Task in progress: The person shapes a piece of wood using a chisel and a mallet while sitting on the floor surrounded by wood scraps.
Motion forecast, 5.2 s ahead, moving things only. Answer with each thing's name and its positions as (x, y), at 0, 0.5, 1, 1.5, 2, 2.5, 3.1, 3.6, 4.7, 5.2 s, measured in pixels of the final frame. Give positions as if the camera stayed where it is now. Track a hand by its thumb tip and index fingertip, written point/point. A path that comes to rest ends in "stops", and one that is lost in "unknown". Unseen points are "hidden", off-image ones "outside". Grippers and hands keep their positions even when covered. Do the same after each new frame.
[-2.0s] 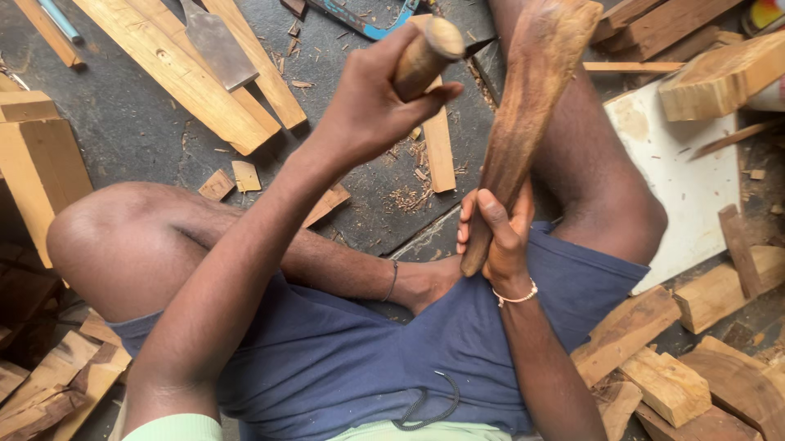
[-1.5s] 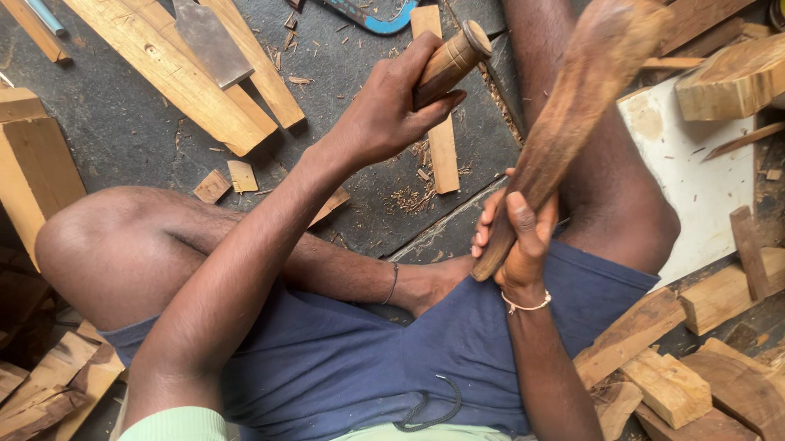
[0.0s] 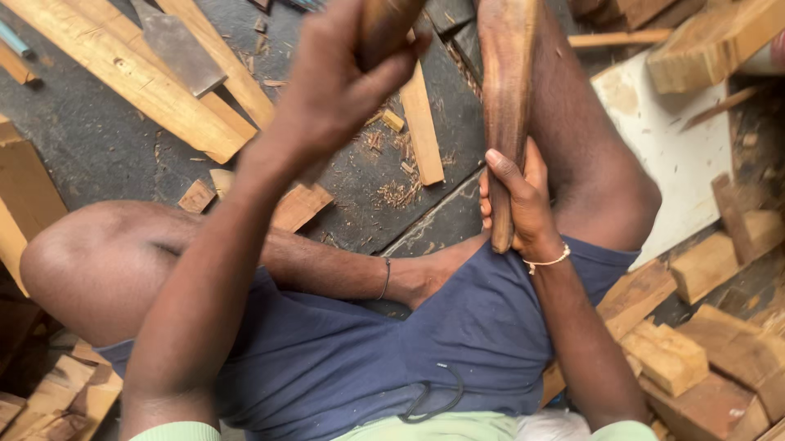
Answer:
wooden-handled chisel: (380, 31) (430, 79) (427, 87) (430, 83) (418, 81) (426, 73) (431, 102) (417, 89) (167, 37) (317, 126)
club-shaped wooden mallet: (507, 98) (514, 92) (516, 103) (577, 90) (494, 101) (489, 93) (511, 91) (494, 90) (349, 128) (349, 128)
left hand: (426, 46)/(402, 18) (447, 104)/(428, 76) (438, 113)/(423, 87) (443, 112)/(424, 80) (428, 107)/(411, 82) (443, 104)/(433, 62) (438, 129)/(429, 97) (423, 115)/(413, 87) (223, 5)/(175, 7) (393, 152)/(361, 121)
right hand: (492, 153)/(496, 146) (496, 145)/(500, 131) (510, 176)/(515, 134) (561, 143)/(539, 122) (488, 166)/(501, 127) (477, 151)/(487, 142) (502, 167)/(502, 117) (500, 168)/(498, 124) (352, 215)/(306, 199) (350, 204)/(355, 149)

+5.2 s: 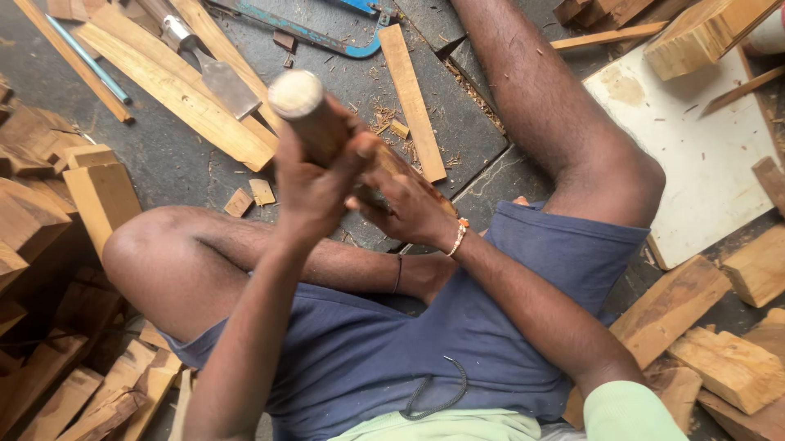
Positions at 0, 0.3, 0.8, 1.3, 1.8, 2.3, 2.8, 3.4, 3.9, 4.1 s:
wooden-handled chisel: (321, 132) (408, 83) (450, 62) (427, 69) (405, 74) (415, 74) (409, 78) (424, 65) (442, 49) (436, 52)
reddish-brown wood workpiece: (314, 201) (324, 201) (256, 101) (274, 209) (322, 203) (300, 178) (320, 194) (311, 202) (343, 187) (342, 186)
left hand: (376, 144)/(352, 123) (329, 228)/(323, 167) (201, 91)/(160, 4) (202, 288)/(191, 283) (257, 321)/(249, 317) (254, 312)/(248, 306) (261, 315)/(256, 308) (152, 308)/(138, 298) (331, 195)/(331, 184) (334, 190)/(332, 182)
right hand: (355, 202)/(360, 157) (406, 152)/(395, 158) (426, 147)/(428, 156) (407, 157)/(414, 169) (399, 158)/(404, 165) (407, 156)/(410, 162) (404, 156)/(410, 161) (406, 151)/(408, 161) (412, 138)/(413, 152) (407, 142)/(410, 152)

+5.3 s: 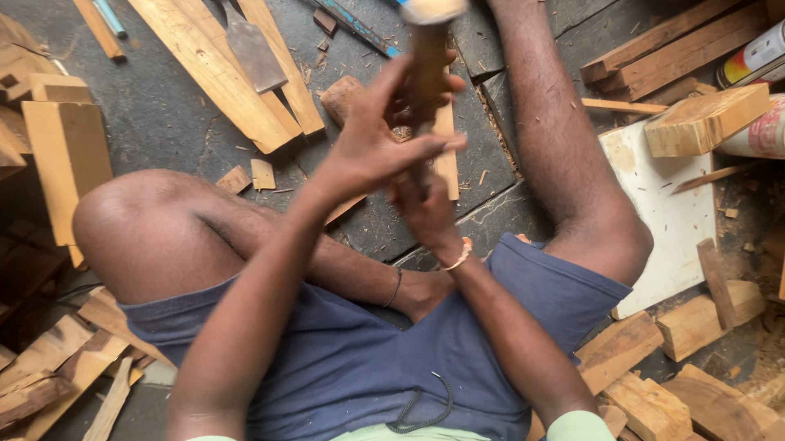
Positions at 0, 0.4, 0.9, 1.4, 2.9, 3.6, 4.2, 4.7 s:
wooden-handled chisel: (427, 86) (328, 107) (316, 125) (274, 119) (395, 195) (410, 183) (404, 176) (411, 176)
club-shaped wooden mallet: (346, 100) (346, 100) (346, 100) (346, 100) (346, 100) (346, 100) (351, 118) (514, 157)
left hand: (458, 126)/(441, 57) (391, 139)/(356, 95) (376, 128)/(350, 107) (266, 67)/(265, 82) (435, 228)/(410, 192) (445, 214)/(413, 188) (441, 203)/(418, 177) (435, 206)/(422, 169)
right hand: (394, 174)/(394, 172) (364, 209)/(360, 196) (378, 194)/(385, 184) (373, 201)/(379, 189) (414, 204)/(433, 171) (419, 208)/(432, 188) (411, 202)/(417, 186) (517, 231)/(543, 174)

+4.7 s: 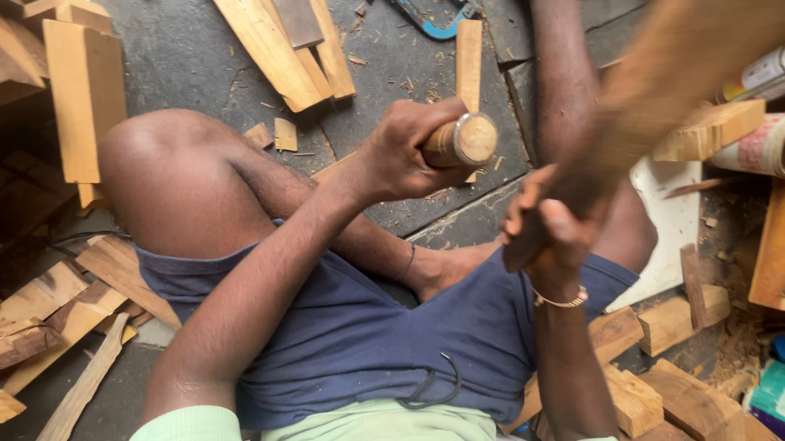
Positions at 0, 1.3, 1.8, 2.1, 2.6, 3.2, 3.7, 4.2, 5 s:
wooden-handled chisel: (459, 142) (466, 142) (459, 136) (437, 138) (445, 131) (452, 135) (460, 144) (457, 135) (455, 123)
club-shaped wooden mallet: (644, 104) (711, 274) (717, 278) (526, 159) (712, 251) (569, 190) (582, 187) (602, 206) (737, 330)
left hand: (477, 175)/(472, 136) (484, 170)/(473, 142) (479, 164)/(481, 123) (471, 156)/(466, 135) (467, 159)/(463, 128) (476, 164)/(474, 140) (482, 174)/(476, 147) (485, 166)/(476, 145) (488, 152)/(476, 131)
right hand: (552, 206)/(579, 155) (714, 285)/(651, 256) (769, 296)/(687, 245) (542, 259)/(587, 203) (636, 273)/(664, 202) (523, 260)/(547, 234) (535, 257)/(565, 237) (539, 258)/(567, 235) (755, 335)/(765, 232)

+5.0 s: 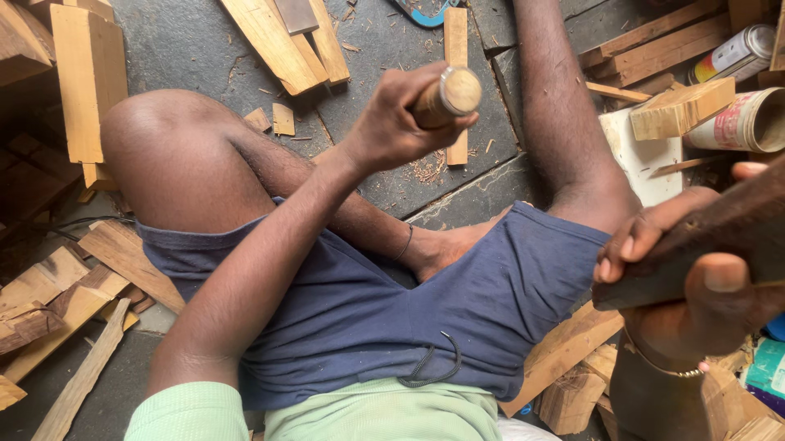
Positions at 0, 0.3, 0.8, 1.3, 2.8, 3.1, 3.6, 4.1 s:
wooden-handled chisel: (446, 98) (451, 105) (436, 110) (437, 115) (443, 101) (448, 104) (439, 97) (440, 97)
club-shaped wooden mallet: (711, 239) (706, 239) (518, 116) (514, 128) (475, 172) (476, 170) (696, 218) (525, 116)
left hand: (479, 124)/(467, 105) (477, 132)/(464, 111) (461, 132)/(460, 106) (459, 139)/(463, 106) (465, 125)/(462, 100) (468, 126)/(460, 111) (456, 122)/(456, 94) (454, 121)/(444, 101)
right hand: (730, 264)/(733, 177) (715, 265)/(731, 182) (505, 243)/(547, 185) (500, 234)/(534, 204) (453, 220)/(463, 214) (451, 220)/(463, 214) (632, 221)/(634, 200) (499, 225)/(523, 196)

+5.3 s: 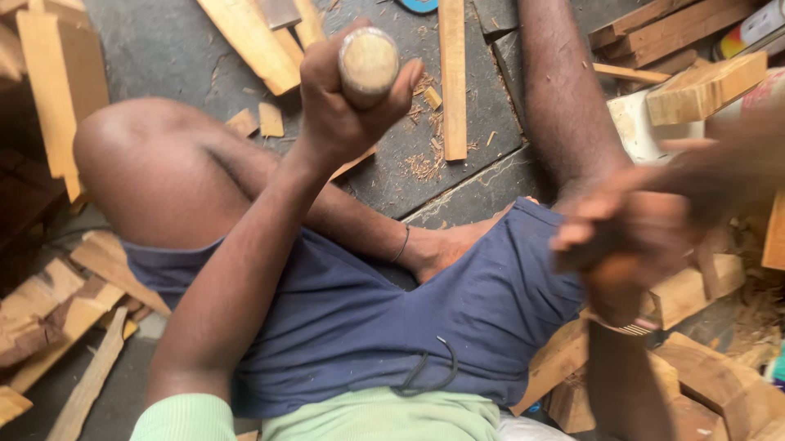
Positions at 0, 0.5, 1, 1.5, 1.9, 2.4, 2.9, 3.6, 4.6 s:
wooden-handled chisel: (367, 71) (397, 109) (393, 99) (402, 116) (409, 120) (411, 111) (392, 120) (378, 116) (410, 132)
club-shaped wooden mallet: (699, 190) (535, 117) (522, 127) (519, 128) (518, 130) (506, 108) (462, 104) (459, 104) (459, 144)
left hand: (418, 70)/(392, 78) (438, 117)/(407, 118) (434, 107)/(405, 107) (439, 136)/(419, 119) (443, 140)/(427, 124) (430, 143)/(418, 115) (420, 139)/(423, 108) (406, 112)/(387, 103) (439, 151)/(422, 127)
right hand: (575, 215)/(609, 169) (495, 168)/(507, 151) (489, 186)/(500, 171) (487, 187)/(498, 174) (483, 191)/(496, 174) (531, 219)/(558, 149) (505, 221)/(529, 158) (482, 211)/(512, 153) (445, 197)/(454, 190)

